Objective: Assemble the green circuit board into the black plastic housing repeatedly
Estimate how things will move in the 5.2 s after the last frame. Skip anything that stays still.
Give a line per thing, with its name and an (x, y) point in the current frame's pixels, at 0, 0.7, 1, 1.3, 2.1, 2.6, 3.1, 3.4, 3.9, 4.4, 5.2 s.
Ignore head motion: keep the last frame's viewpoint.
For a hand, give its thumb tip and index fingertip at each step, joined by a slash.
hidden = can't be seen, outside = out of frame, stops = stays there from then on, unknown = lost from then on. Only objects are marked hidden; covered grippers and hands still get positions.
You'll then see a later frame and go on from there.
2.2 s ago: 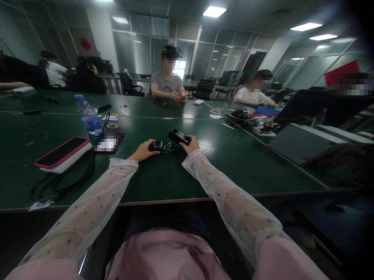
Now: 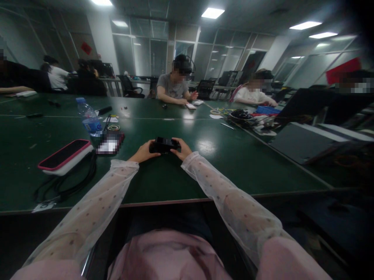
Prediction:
black plastic housing: (167, 144) (164, 147) (165, 147) (165, 147) (179, 136) (176, 144) (176, 143) (176, 143) (174, 137) (167, 143) (164, 146)
right hand: (171, 150)/(171, 139) (170, 153)/(168, 141) (170, 155)/(170, 141) (170, 154)/(170, 143) (179, 142)/(185, 135) (177, 150)/(180, 141) (177, 149)/(180, 139) (177, 149)/(179, 141) (176, 142)/(180, 134) (171, 148)/(171, 138) (170, 154)/(169, 142)

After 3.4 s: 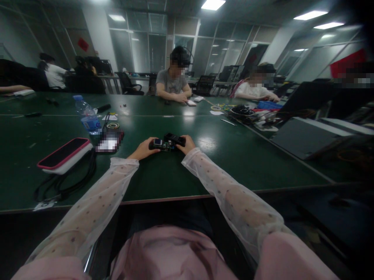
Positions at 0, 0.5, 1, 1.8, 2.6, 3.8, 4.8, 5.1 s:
black plastic housing: (176, 140) (174, 134) (167, 140) (164, 143) (164, 144) (174, 132) (176, 139) (176, 140)
right hand: (177, 146)/(179, 138) (176, 139)/(180, 130) (171, 145)/(171, 135) (170, 151)/(169, 139) (169, 152)/(169, 140) (174, 140)/(180, 131) (178, 147)/(179, 136) (178, 146)/(180, 136)

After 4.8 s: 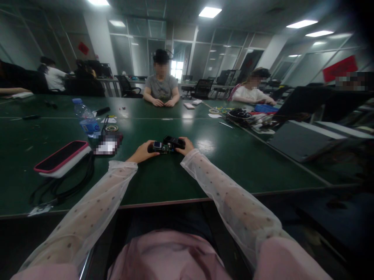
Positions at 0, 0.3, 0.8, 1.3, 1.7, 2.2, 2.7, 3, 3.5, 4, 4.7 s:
black plastic housing: (175, 142) (175, 143) (178, 137) (168, 140) (166, 144) (163, 147) (163, 147) (163, 147) (168, 139) (174, 143) (174, 143)
right hand: (177, 150)/(178, 140) (177, 149)/(178, 139) (178, 143)/(184, 136) (171, 147)/(174, 137) (169, 150)/(170, 140) (168, 154)/(169, 140) (168, 154)/(169, 141) (168, 154)/(169, 143) (170, 146)/(175, 137) (176, 149)/(180, 141) (177, 148)/(179, 139)

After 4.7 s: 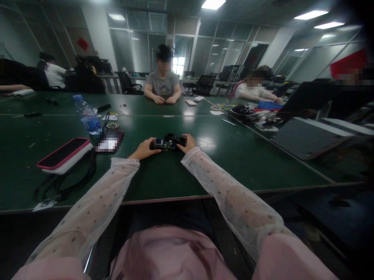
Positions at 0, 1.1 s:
black plastic housing: (176, 140) (179, 132)
right hand: (178, 145)/(181, 136) (179, 138)/(184, 130)

